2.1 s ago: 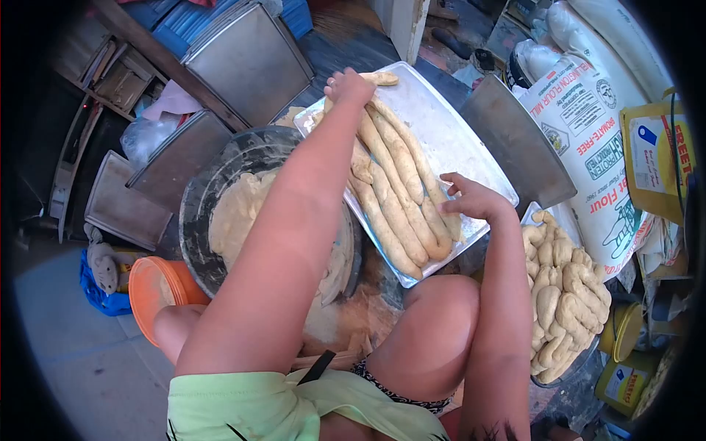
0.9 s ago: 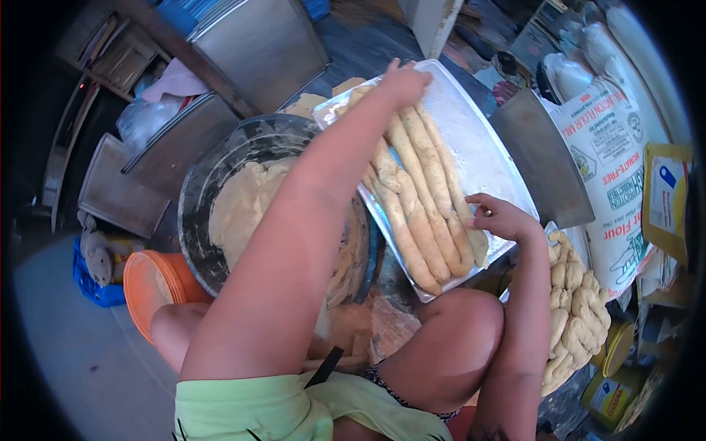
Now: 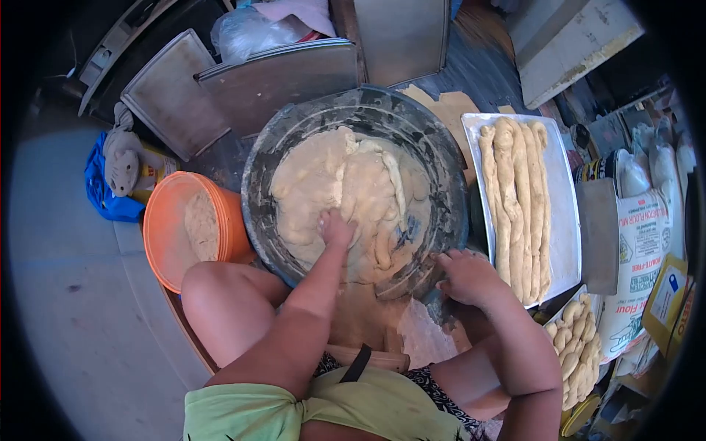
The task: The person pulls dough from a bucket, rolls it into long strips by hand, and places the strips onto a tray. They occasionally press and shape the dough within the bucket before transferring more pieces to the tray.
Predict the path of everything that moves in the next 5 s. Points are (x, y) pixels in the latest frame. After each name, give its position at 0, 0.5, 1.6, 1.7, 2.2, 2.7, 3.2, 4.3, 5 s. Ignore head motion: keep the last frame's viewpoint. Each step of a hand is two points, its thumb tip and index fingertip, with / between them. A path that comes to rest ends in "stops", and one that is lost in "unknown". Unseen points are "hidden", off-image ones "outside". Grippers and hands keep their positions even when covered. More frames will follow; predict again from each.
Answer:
long dough strip: hidden hidden (311, 264) (294, 263) (305, 234) (335, 218) (340, 220) (314, 234) (473, 207)
left hand: (353, 223)/(333, 208) (356, 197)/(356, 181) (273, 289)/(291, 282) (256, 269)/(272, 261) (243, 225)/(258, 219) (265, 218)/(272, 185) (276, 214)/(280, 184) (307, 227)/(307, 194) (393, 135)/(405, 92)
right hand: (442, 282)/(440, 256) (444, 280)/(440, 252) (323, 262)/(320, 243) (320, 269)/(316, 251) (337, 250)/(329, 251) (335, 273)/(338, 243) (360, 266)/(360, 242) (315, 224)/(300, 213) (519, 267)/(514, 224)

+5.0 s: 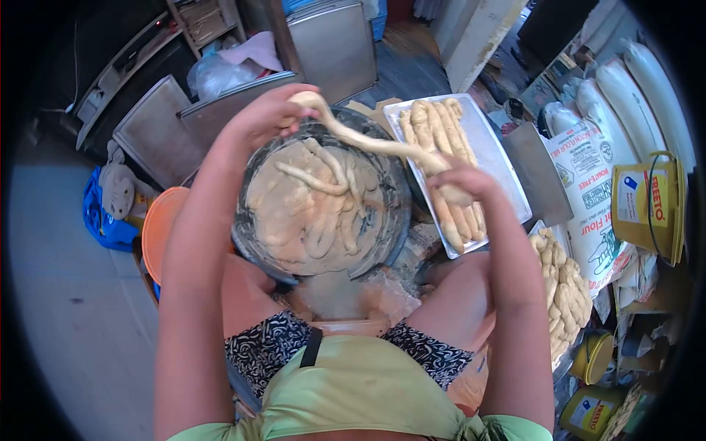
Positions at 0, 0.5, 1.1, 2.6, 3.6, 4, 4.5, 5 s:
long dough strip: (377, 146) (484, 176) (479, 174) (486, 160) stops
long thick dough strip: (328, 189) (328, 189) (328, 189) (329, 190) (309, 201) stops
left hand: (310, 108)/(317, 89) (464, 116)/(466, 115) (501, 211)/(499, 195) (324, 190)/(321, 185) (276, 210)/(258, 212) (290, 158)/(276, 154) (276, 147)/(277, 150) (315, 230)/(316, 209)
right hand: (431, 182)/(422, 158) (522, 226)/(520, 210) (510, 205)/(510, 190) (400, 213)/(395, 198) (398, 211)/(391, 199) stops

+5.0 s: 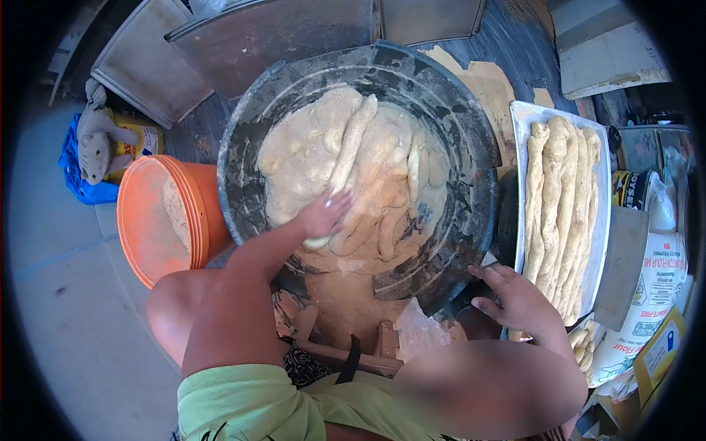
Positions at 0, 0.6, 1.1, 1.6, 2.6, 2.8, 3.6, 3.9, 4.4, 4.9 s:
long thick dough strip: (344, 165) (370, 180) (352, 180) (352, 165) (337, 166) (335, 164) (335, 172) (320, 341) (189, 400) (663, 212)
left hand: (346, 225)/(354, 196) (407, 209)/(391, 174) (392, 242)/(364, 217) (342, 215)/(321, 209) (313, 192)/(289, 172) (293, 186)/(267, 184) (331, 197)/(313, 184) (379, 400)/(404, 351) unknown
right hand: (479, 300)/(476, 266) (473, 300)/(472, 267) (466, 302)/(465, 269) (466, 308)/(471, 284) (469, 297)/(467, 268) (469, 297)/(466, 269) (456, 304)/(453, 273) (319, 283)/(363, 137) (395, 295)/(391, 261) (623, 262)/(631, 245)

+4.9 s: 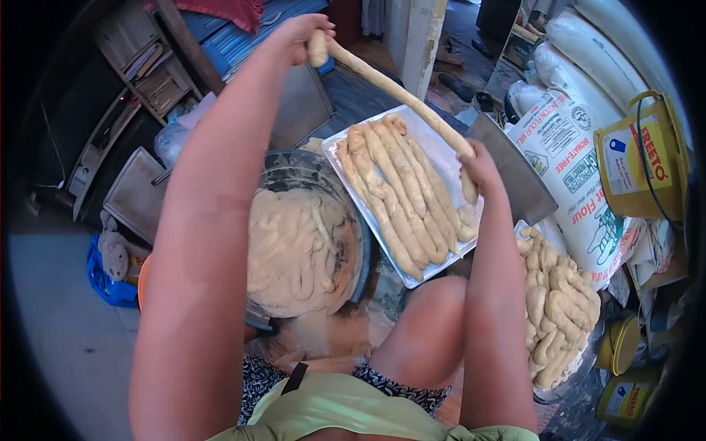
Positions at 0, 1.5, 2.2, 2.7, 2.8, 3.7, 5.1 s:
long thick dough strip: (406, 97) (437, 155) (445, 160) stops
left hand: (329, 17)/(328, 17) (418, 117)/(408, 96) (286, 249)/(269, 245) (326, 226)/(320, 211) (320, 223)/(313, 214) (335, 237)/(328, 217) (243, 211)/(258, 223)
right hand: (456, 155)/(462, 141) (429, 154)/(435, 137) (331, 180)/(322, 157) (328, 208)/(320, 189) (329, 212)/(323, 194) (318, 232)/(314, 219) (279, 242)/(290, 234)

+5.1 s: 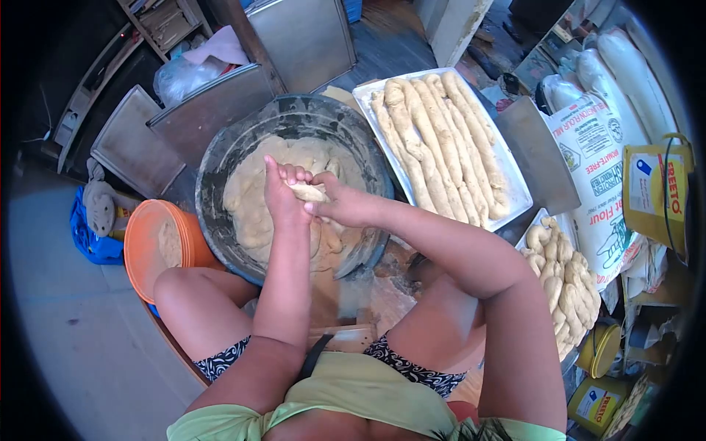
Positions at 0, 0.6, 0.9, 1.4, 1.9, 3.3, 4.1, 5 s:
small dough piece: (308, 192) (504, 163) (501, 155) hidden hidden hidden hidden hidden
short dough piece: hidden hidden hidden (336, 179) (434, 172) (506, 185) hidden hidden
long dough rope: hidden hidden hidden hidden hidden hidden (317, 221) (348, 170)
left hand: (266, 154)/(284, 171) (291, 198)/(293, 202) (304, 209)/(295, 202) (337, 183)/(338, 180) (440, 188)/(432, 160) (297, 202)/(285, 191) (318, 222)/(312, 220) (333, 229)/(327, 222)
right hand: (309, 196)/(318, 187) (505, 173)/(511, 160) (503, 163)/(502, 150) (458, 133)/(458, 109) (443, 134)/(441, 119) (499, 172)/(504, 158) (357, 219)/(352, 201) (337, 144)/(336, 147)

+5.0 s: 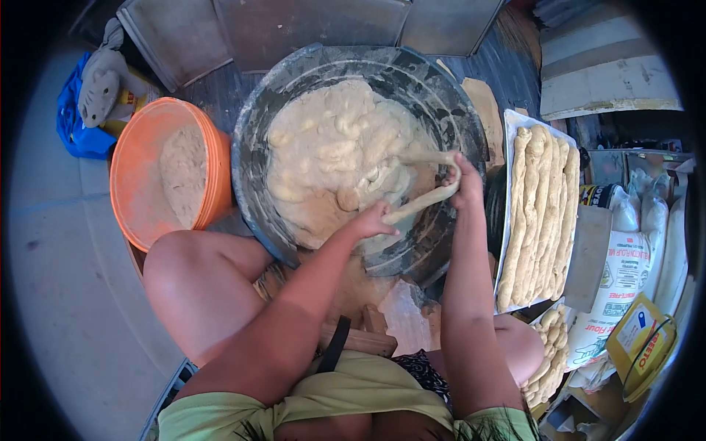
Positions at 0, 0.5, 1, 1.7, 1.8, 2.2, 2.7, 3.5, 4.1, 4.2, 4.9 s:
long dough rope: (450, 182) (460, 175) (378, 140) (327, 167) (326, 167) (326, 167) (326, 167) hidden hidden hidden hidden
dough strip with thick end: hidden hidden hidden hidden hidden (386, 166) (359, 194) (407, 64) (394, 203) (487, 242) (626, 164)
left hand: (398, 230)/(390, 215) (361, 182)/(366, 171) (306, 147)/(304, 143) (354, 201)/(348, 174) (349, 216)/(340, 189) (388, 166)/(385, 159) (342, 206)/(346, 197) (466, 33)/(457, 30) (390, 289)/(380, 222) (567, 383)/(518, 114) unknown
right hand: (459, 151)/(451, 151) (508, 164)/(507, 133) (439, 155)/(436, 113) (400, 168)/(411, 150) (386, 185)/(386, 166) (389, 169)/(392, 158) (379, 214)/(378, 198) (343, 149)/(366, 102) (395, 198)/(399, 134) (470, 241)/(510, 166) (617, 250)/(616, 235)

